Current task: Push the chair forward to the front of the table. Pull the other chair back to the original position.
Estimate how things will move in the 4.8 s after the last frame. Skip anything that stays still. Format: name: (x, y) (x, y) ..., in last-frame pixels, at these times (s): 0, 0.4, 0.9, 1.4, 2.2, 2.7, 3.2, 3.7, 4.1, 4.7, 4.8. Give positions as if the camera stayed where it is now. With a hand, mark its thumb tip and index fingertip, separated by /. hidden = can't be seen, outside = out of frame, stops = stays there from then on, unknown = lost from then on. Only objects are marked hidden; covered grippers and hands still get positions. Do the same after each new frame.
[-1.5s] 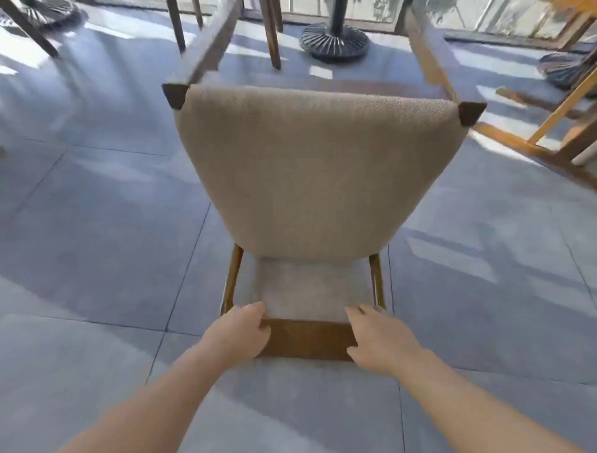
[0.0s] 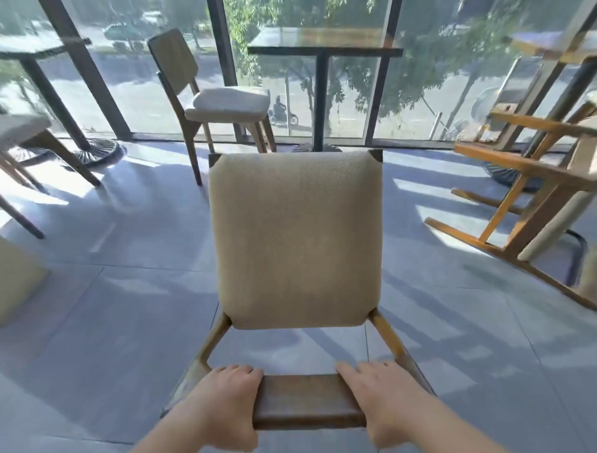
wooden chair with beige seat: (297, 257) (307, 220) (305, 197) (314, 169) (317, 141) (317, 128) (330, 129) stops
left hand: (251, 419)/(256, 393) (243, 251)/(251, 254) (271, 165)/(269, 164) (296, 122)/(295, 121) (304, 94)/(302, 88) (316, 72)/(318, 73) outside outside outside outside outside
right hand: (369, 416)/(341, 369) (368, 260)/(352, 254) (356, 174)/(359, 172) (363, 127)/(364, 126) (353, 94)/(354, 93) (364, 70)/(369, 64) outside outside outside outside outside

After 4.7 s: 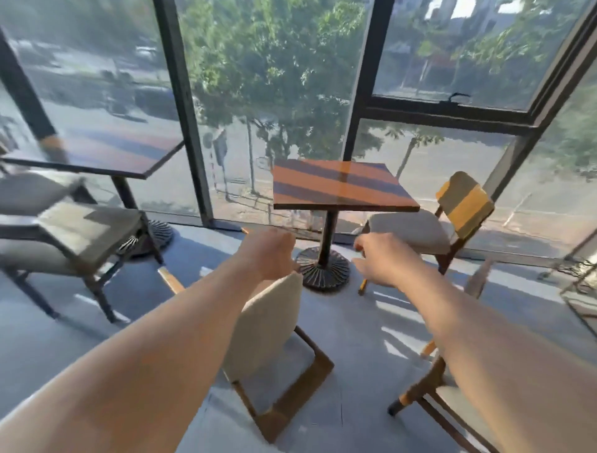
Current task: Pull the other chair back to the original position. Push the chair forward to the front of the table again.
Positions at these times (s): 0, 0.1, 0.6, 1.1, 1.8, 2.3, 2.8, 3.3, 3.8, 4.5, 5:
wooden chair with beige seat: (264, 332) (264, 332) (264, 332) (264, 332) (251, 326) (247, 304) (232, 276) (218, 265) (207, 236) (201, 206) (203, 192)
left hand: (292, 259)/(287, 252) (284, 261)/(277, 261) (269, 321)/(267, 320) (282, 385)/(279, 383) (290, 401)/(281, 401) (283, 372)/(279, 389) (249, 311)/(243, 320) (215, 269)/(213, 276) (208, 239)/(207, 247) (224, 197)/(221, 203) (227, 180)/(222, 187)
right hand: (353, 260)/(357, 255) (342, 262)/(340, 257) (317, 308)/(313, 298) (313, 372)/(306, 358) (316, 387)/(308, 377) (327, 369)/(316, 359) (288, 290)/(285, 292) (263, 247)/(258, 254) (247, 220)/(245, 226) (245, 182)/(244, 188) (242, 169)/(239, 173)

